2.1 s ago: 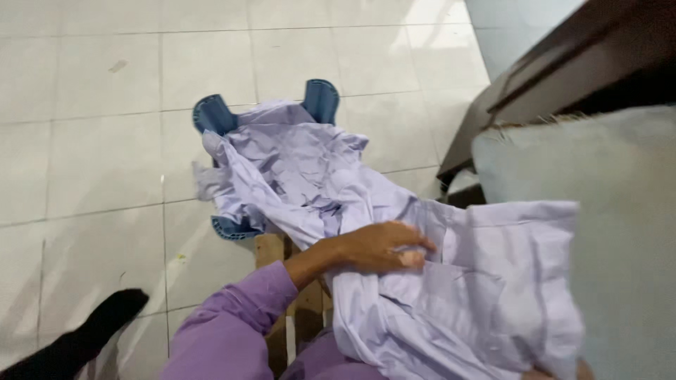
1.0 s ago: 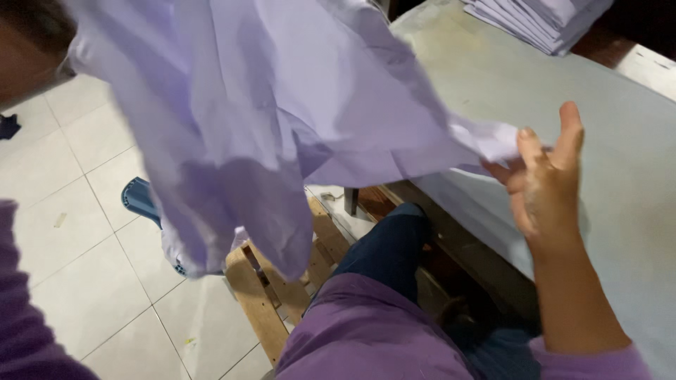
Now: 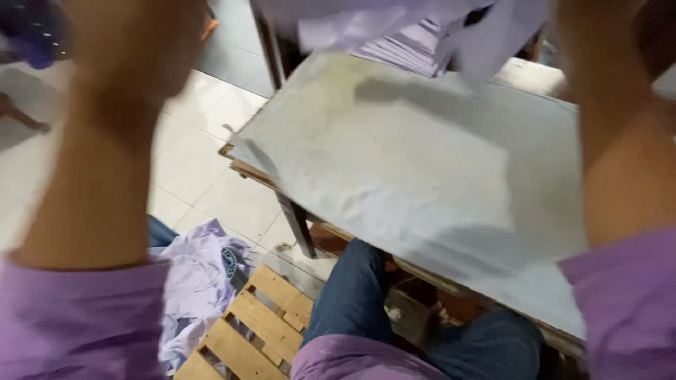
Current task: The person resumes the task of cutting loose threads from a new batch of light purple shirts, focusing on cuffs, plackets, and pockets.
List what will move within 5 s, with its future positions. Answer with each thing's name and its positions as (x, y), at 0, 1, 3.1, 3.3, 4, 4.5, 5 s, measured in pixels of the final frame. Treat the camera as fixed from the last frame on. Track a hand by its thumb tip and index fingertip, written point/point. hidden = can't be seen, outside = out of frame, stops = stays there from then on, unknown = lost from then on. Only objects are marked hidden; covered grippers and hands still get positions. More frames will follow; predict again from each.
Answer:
light purple shirt: (423, 16) (431, 119) hidden hidden hidden (418, 145) (428, 148)
black and silver thread snips: hidden outside outside outside outside outside (606, 168)
left hand: (225, 17)/(255, 20) (295, 143)/(294, 138) unknown
right hand: (547, 55)/(548, 30) (570, 231)/(556, 215) outside outside (643, 219)/(653, 207) (627, 136)/(652, 144) (617, 177)/(620, 182)

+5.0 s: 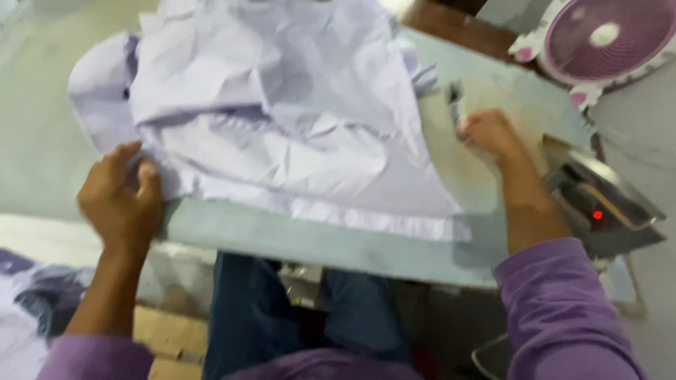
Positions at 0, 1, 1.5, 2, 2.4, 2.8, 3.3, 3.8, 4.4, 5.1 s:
light purple shirt: (275, 121) (301, 137) (308, 146) (311, 135) (315, 148) (306, 154) (304, 157) (314, 154) stops
black and silver thread snips: (456, 111) (348, 197) (266, 262) (333, 193) (349, 294) (304, 283) (353, 269) (288, 275) (283, 269) (323, 268)
left hand: (144, 167)/(138, 145) (184, 238)/(182, 215) (184, 273)/(137, 250) (237, 270)/(254, 261) (221, 273)/(235, 266) (234, 283)/(244, 280) (233, 288)/(241, 307) (239, 284)/(241, 278) (239, 286)/(241, 277) (252, 290)/(252, 274)
right hand: (464, 124)/(466, 129) (486, 170)/(489, 178) (234, 271)/(223, 267) (289, 227)/(296, 230) (297, 313)/(280, 306) (263, 293)/(261, 301) (321, 291)/(312, 293) (272, 291)/(253, 277) (268, 285)/(250, 278) (279, 283)/(280, 284)

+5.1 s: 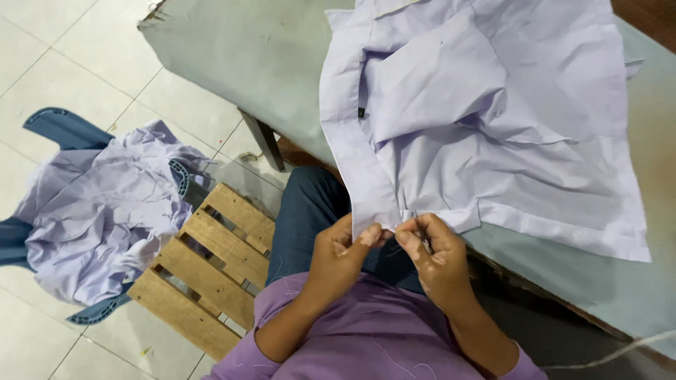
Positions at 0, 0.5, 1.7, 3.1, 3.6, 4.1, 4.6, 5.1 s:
light purple shirt: (481, 121) (475, 106) (487, 117) (484, 118) stops
black and silver thread snips: (423, 234) (414, 250) (409, 211) (397, 228) (395, 220) (403, 268) (405, 234) (400, 225)
left hand: (378, 226)/(378, 213) (351, 206)/(358, 199) (353, 213)/(351, 204) (347, 204)/(346, 200) (347, 206)/(347, 202) (355, 206)/(349, 199) (358, 205)/(352, 199) (360, 210)/(354, 201)
right hand: (399, 230)/(400, 231) (377, 258)/(396, 252) (404, 222)/(397, 196) (391, 232)/(398, 219) (385, 224)/(390, 213) (384, 268)/(380, 263) (389, 238)/(396, 226) (378, 230)/(387, 210)

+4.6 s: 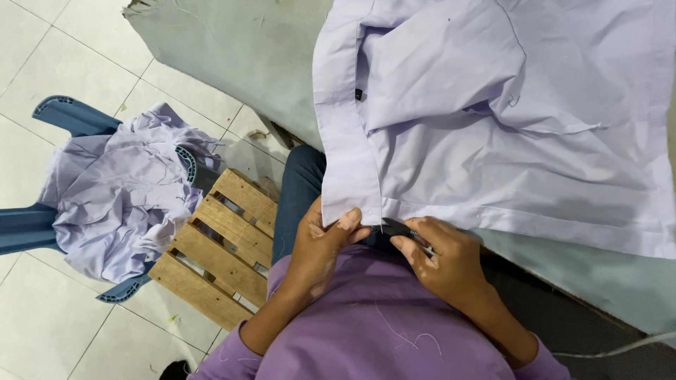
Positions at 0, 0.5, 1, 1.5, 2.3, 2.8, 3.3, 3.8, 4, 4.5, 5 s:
light purple shirt: (496, 111) (494, 112) (497, 112) (494, 113) (495, 115) (494, 111) (508, 95) (520, 48) (520, 39) outside (508, 27)
black and silver thread snips: (410, 234) (405, 226) (386, 283) (399, 236) (415, 236) (437, 212) (537, 236) (566, 194) (545, 162) (637, 93) (636, 174)
left hand: (360, 206)/(354, 198) (363, 210)/(357, 200) (358, 210)/(352, 199) (358, 213)/(352, 203) (364, 209)/(357, 200) (347, 195)/(345, 188) (374, 166)/(356, 163) (462, 72)/(451, 90) (456, 69)/(450, 73) outside (348, 80)/(350, 93)
right hand: (392, 238)/(401, 225) (381, 230)/(391, 210) (366, 274)/(363, 268) (382, 239)/(381, 232) (399, 237)/(406, 233) (427, 219)/(426, 215) (528, 243)/(532, 216) (573, 214)/(567, 186) (559, 177)/(550, 157) (634, 99)/(636, 93) (626, 180)/(632, 185)

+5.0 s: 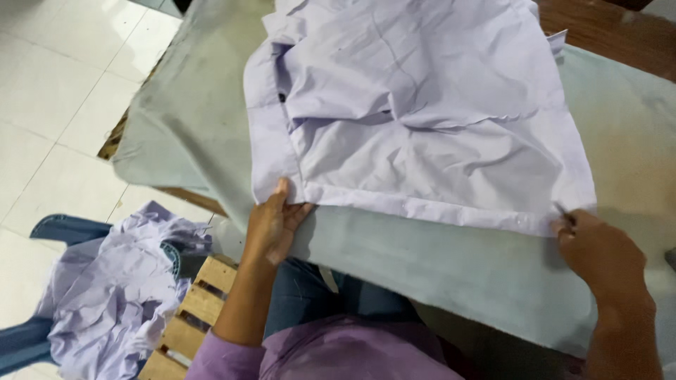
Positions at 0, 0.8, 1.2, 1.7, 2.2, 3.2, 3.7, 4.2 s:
black and silver thread snips: (565, 215) (361, 217) (356, 206) (354, 206) (354, 206) (353, 205) (354, 206) (348, 204)
left hand: (285, 180)/(293, 186) (319, 192)/(328, 191) (321, 192)/(329, 193) stops
right hand: (557, 223)/(567, 225) (362, 237)/(358, 211) (360, 216)/(358, 211) (360, 211)/(356, 209) (336, 232)/(339, 234) (357, 214)/(353, 205) stops

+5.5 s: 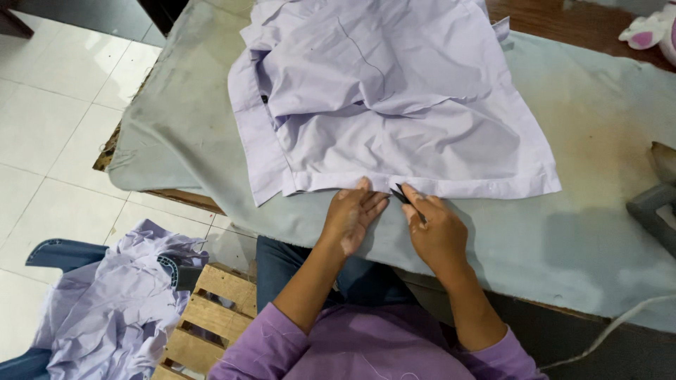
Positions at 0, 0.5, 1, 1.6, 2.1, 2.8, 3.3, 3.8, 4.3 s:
black and silver thread snips: (408, 203) (399, 198) (394, 196) (386, 184) (365, 201) (354, 208) (458, 200) (453, 189) (464, 196)
left hand: (365, 178)/(372, 182) (364, 184)/(368, 193) (365, 186)/(372, 191) (340, 177)/(350, 182) (315, 183)/(323, 187) (315, 180)/(322, 184) (406, 180)/(416, 181) (422, 177)/(432, 183) (414, 181)/(425, 191)
right hand: (404, 207)/(401, 185) (398, 204)/(396, 184) (395, 202)/(391, 184) (377, 190)/(376, 186) (349, 215)/(351, 206) (351, 215)/(341, 198) (455, 207)/(455, 186) (444, 192)/(445, 189) (444, 203)/(449, 192)

